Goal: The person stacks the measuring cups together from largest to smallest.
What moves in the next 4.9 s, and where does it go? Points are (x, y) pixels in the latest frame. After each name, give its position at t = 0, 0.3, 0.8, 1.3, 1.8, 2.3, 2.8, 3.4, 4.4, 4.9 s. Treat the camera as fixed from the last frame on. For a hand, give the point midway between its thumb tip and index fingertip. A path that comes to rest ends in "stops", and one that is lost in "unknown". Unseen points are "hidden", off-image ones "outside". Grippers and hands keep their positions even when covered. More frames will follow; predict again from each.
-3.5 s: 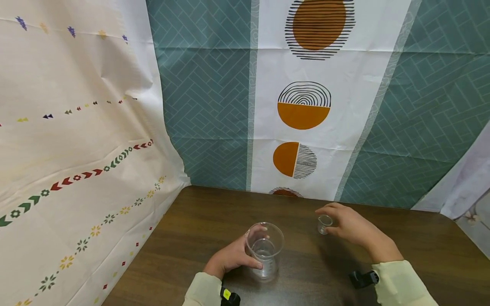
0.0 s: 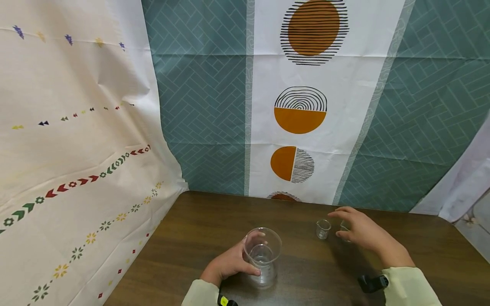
right hand: (331, 226) (333, 226) (336, 227) (338, 226) (339, 228) stops

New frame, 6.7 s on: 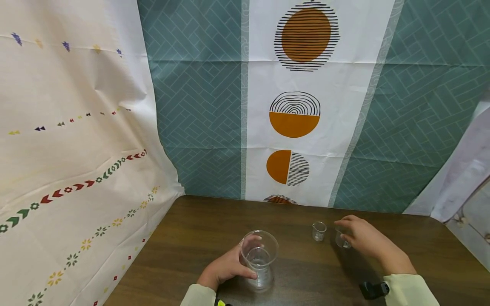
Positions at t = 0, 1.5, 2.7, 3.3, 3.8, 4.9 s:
small clear measuring cup: (343, 237) (336, 237) (331, 237) (328, 237) (323, 236) (316, 237)
right hand: (336, 232) (329, 230) (323, 230) (320, 229) (316, 230) (308, 230)

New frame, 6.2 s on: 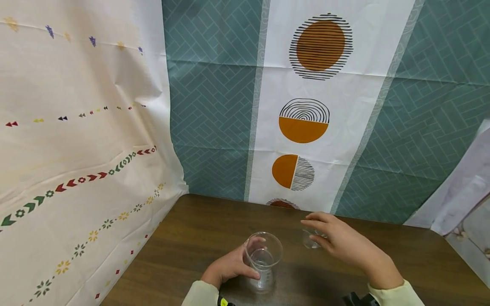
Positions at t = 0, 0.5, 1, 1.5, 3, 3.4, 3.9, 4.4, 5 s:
small clear measuring cup: (312, 238) (307, 237) (299, 236) (292, 238) (281, 238) (276, 238) (272, 241) (266, 244) (261, 247)
right hand: (304, 232) (299, 231) (292, 230) (285, 231) (275, 232) (271, 232) (266, 234) (259, 239) (254, 244)

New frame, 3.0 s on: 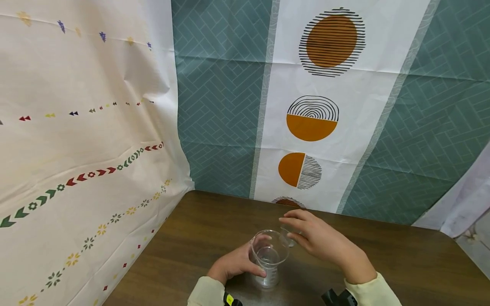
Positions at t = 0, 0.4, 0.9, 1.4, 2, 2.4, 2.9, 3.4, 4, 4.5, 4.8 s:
small clear measuring cup: (288, 236) (283, 237) (279, 239) (273, 243) (268, 245) (267, 248) (265, 249) stops
right hand: (282, 230) (278, 231) (273, 233) (266, 238) (261, 242) (260, 245) (260, 250) (259, 253) stops

